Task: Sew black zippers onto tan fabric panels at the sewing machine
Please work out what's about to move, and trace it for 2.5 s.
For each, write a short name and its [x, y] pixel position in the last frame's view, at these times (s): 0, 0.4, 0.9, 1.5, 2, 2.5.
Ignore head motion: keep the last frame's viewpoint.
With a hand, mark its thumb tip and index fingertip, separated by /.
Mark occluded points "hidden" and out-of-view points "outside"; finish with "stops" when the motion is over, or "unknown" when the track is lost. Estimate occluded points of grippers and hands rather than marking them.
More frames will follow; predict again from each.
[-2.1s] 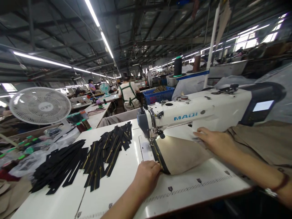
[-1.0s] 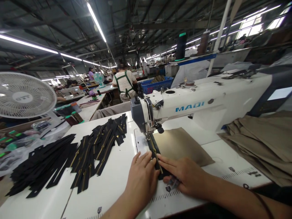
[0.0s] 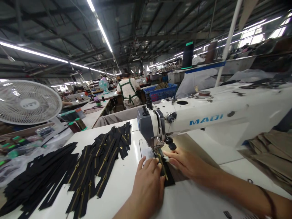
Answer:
tan fabric panel with black zipper: [185, 152] [187, 151] [188, 153] [185, 153] [183, 143] [181, 142]
small metal thread snips: [178, 185] [174, 177] [170, 170] [173, 180] [166, 163] [164, 163]
left hand: [161, 177]/[165, 168] [162, 176]/[166, 165] [162, 177]/[166, 168] [164, 176]/[167, 175] [158, 160]/[160, 163] [155, 160]/[158, 163]
right hand: [170, 160]/[164, 159] [163, 155]/[167, 159] [168, 172]/[165, 162] [176, 178]/[166, 173] [168, 161]/[160, 161] [165, 158]/[159, 159]

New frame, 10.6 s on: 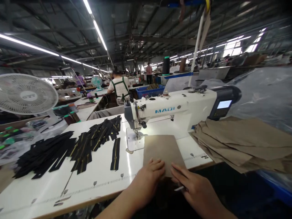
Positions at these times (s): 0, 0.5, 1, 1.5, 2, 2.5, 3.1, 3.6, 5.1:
tan fabric panel: [162, 153] [160, 149] [161, 149] [171, 149] [168, 152] [164, 154] [166, 148] [163, 144] [164, 151]
black zipper with gold teeth: [115, 153] [115, 153] [115, 153] [115, 153] [116, 153] [132, 173] [147, 158] [146, 153] [147, 159]
small metal thread snips: [180, 188] [187, 166] [185, 167] [171, 162] [160, 158] [155, 159] stops
left hand: [162, 177]/[169, 172] [143, 162]/[142, 165] [144, 160]/[151, 159] [165, 171]/[151, 144] [122, 169]/[119, 142] [128, 176]/[134, 170] [145, 152]/[148, 154] [144, 150]/[145, 153] [140, 155]/[147, 150]
right hand: [180, 177]/[169, 169] [179, 163]/[184, 168] [186, 164]/[179, 164] [171, 166]/[161, 163] [155, 156]/[149, 148] [153, 153]/[146, 147] [154, 152]/[144, 146] [156, 154]/[143, 142] [153, 152]/[146, 149]

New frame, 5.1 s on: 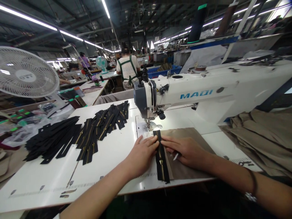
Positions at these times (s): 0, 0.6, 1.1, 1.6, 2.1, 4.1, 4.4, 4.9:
tan fabric panel: [185, 149] [184, 148] [186, 148] [188, 149] [187, 143] hidden [187, 149] [188, 150]
black slotted fabric strip: hidden hidden hidden hidden hidden [62, 147] [130, 158] [136, 173]
small metal thread snips: [176, 156] [177, 169] [180, 168] [177, 161] [173, 156] hidden hidden hidden
left hand: [153, 151]/[161, 145] [151, 152]/[160, 144] [170, 177]/[161, 144] [169, 177]/[163, 141] [164, 170]/[161, 141] [63, 163]/[75, 148] [134, 196]/[133, 165] [127, 188]/[137, 168]
right hand: [170, 149]/[160, 144] [173, 158]/[164, 155] [175, 160]/[165, 159] [172, 156]/[161, 146] [167, 161]/[160, 141] unknown

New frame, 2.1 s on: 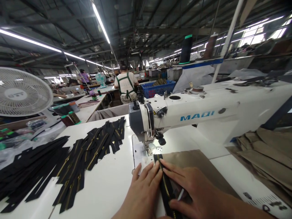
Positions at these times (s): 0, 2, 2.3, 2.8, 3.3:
tan fabric panel: [196, 175] hidden [197, 185] [199, 185] [197, 183]
black slotted fabric strip: hidden [35, 189] [125, 200] outside [131, 217]
left hand: outside/[164, 171] [31, 216]/[54, 187] outside/[130, 213] outside [124, 207]/[135, 195]

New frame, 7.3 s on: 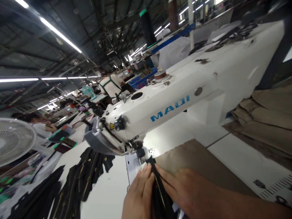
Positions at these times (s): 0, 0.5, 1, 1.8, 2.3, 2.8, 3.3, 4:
tan fabric panel: [196, 173] [171, 165] [171, 163] [176, 168] [171, 163] [173, 172] [172, 172] [170, 174]
black zipper with gold teeth: [161, 195] [153, 190] [152, 187] [155, 192] [151, 183] [147, 182] [146, 182] [144, 183]
black slotted fabric strip: [159, 193] [152, 189] [151, 186] [156, 192] [153, 183] [149, 183] [148, 183] [146, 184]
small metal thread snips: [181, 214] [162, 197] [164, 195] [166, 193] [160, 183] outside outside outside
left hand: [148, 191]/[154, 176] [145, 175]/[147, 169] [145, 176]/[148, 168] [144, 178]/[147, 170] [143, 176]/[147, 172] [140, 188]/[148, 178] [143, 185]/[148, 178] [141, 200]/[149, 192]
right hand: [171, 207]/[152, 181] [160, 204]/[137, 180] [161, 202]/[139, 175] [162, 206]/[143, 177] [156, 194]/[137, 169] [170, 216]/[155, 201] outside/[154, 213] outside/[155, 215]

